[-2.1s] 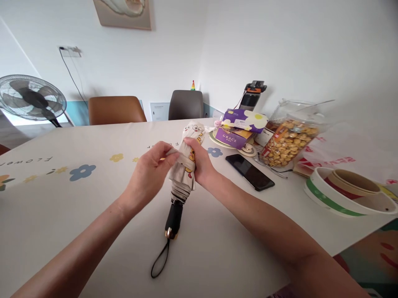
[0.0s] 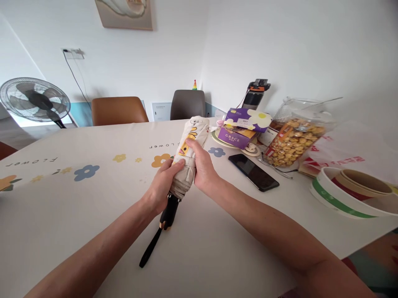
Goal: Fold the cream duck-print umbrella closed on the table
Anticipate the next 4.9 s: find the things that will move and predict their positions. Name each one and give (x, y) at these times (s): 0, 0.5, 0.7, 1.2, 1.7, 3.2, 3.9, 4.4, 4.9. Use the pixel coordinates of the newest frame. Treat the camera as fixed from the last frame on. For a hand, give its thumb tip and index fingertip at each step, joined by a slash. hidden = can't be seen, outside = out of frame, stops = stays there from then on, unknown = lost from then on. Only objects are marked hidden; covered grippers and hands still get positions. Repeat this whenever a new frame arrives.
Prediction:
cream duck-print folding umbrella: (183, 166) (189, 166) (188, 162) (187, 160) (193, 163) (179, 154) (171, 160) (166, 163) (165, 161)
left hand: (185, 158)/(184, 166) (192, 165)/(197, 175) (197, 172)/(190, 178) (189, 180)/(178, 176) (201, 178)/(196, 187) (186, 168)/(178, 173) (160, 171)/(157, 167) (155, 172)/(155, 166) (158, 173)/(152, 168)
right hand: (187, 139)/(184, 144) (199, 134)/(191, 145) (199, 132)/(190, 143) (195, 137)/(190, 146) (203, 132)/(196, 144) unknown

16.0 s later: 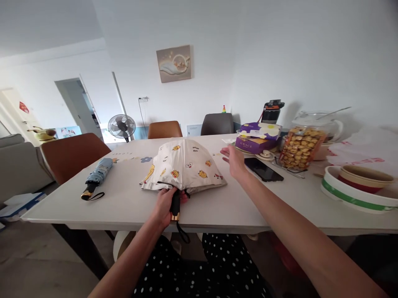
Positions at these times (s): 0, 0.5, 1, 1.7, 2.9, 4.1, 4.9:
cream duck-print folding umbrella: (182, 168) (171, 169) (178, 168) (179, 170) (184, 170) (182, 169) (183, 173)
left hand: (177, 186)/(178, 186) (171, 188)/(174, 187) (176, 182)/(179, 187) (175, 180)/(176, 186) (177, 182)/(178, 189) (178, 184)/(181, 191) (187, 186)/(185, 192)
right hand: (227, 145)/(222, 149) (179, 174)/(173, 173) (180, 184)/(172, 180) unknown

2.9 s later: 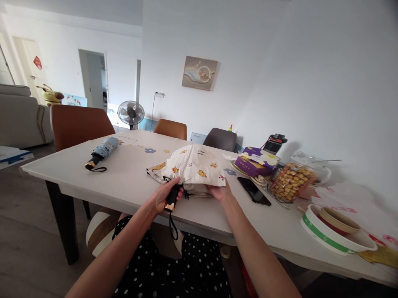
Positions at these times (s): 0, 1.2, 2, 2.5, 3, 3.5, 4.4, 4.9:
left hand: (181, 178)/(179, 184) (181, 180)/(183, 187) (189, 184)/(186, 189) (188, 183)/(187, 187) (183, 181)/(181, 187) (182, 180)/(182, 186) (183, 180)/(186, 185) (183, 176)/(189, 184)
right hand: (214, 170)/(211, 164) (186, 166)/(186, 157) (190, 157)/(189, 156) (202, 162)/(200, 158) (219, 169)/(215, 174) (214, 170)/(214, 173) (223, 166)/(225, 166) (191, 186)/(184, 179)

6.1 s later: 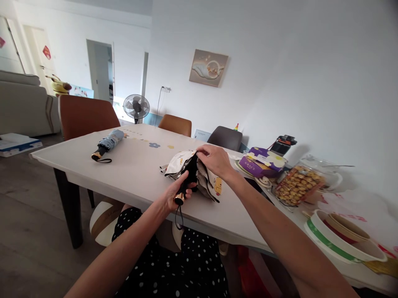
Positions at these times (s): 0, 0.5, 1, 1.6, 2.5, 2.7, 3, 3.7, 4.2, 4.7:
left hand: (188, 172)/(190, 179) (182, 168)/(192, 179) (183, 173)/(190, 179) (188, 173)/(190, 179) (188, 178)/(189, 182) (188, 178)/(190, 182) (188, 177)/(190, 182) (191, 177)/(191, 179) (190, 183)/(187, 183) (191, 183)/(188, 184)
right hand: (199, 154)/(194, 154) (199, 169)/(193, 171) (206, 162)/(197, 163) (199, 161)/(194, 163) (205, 142)/(206, 148) (216, 130)/(216, 139) (200, 140)/(201, 147) (183, 169)/(186, 171) (195, 144)/(195, 150) (202, 108)/(201, 115)

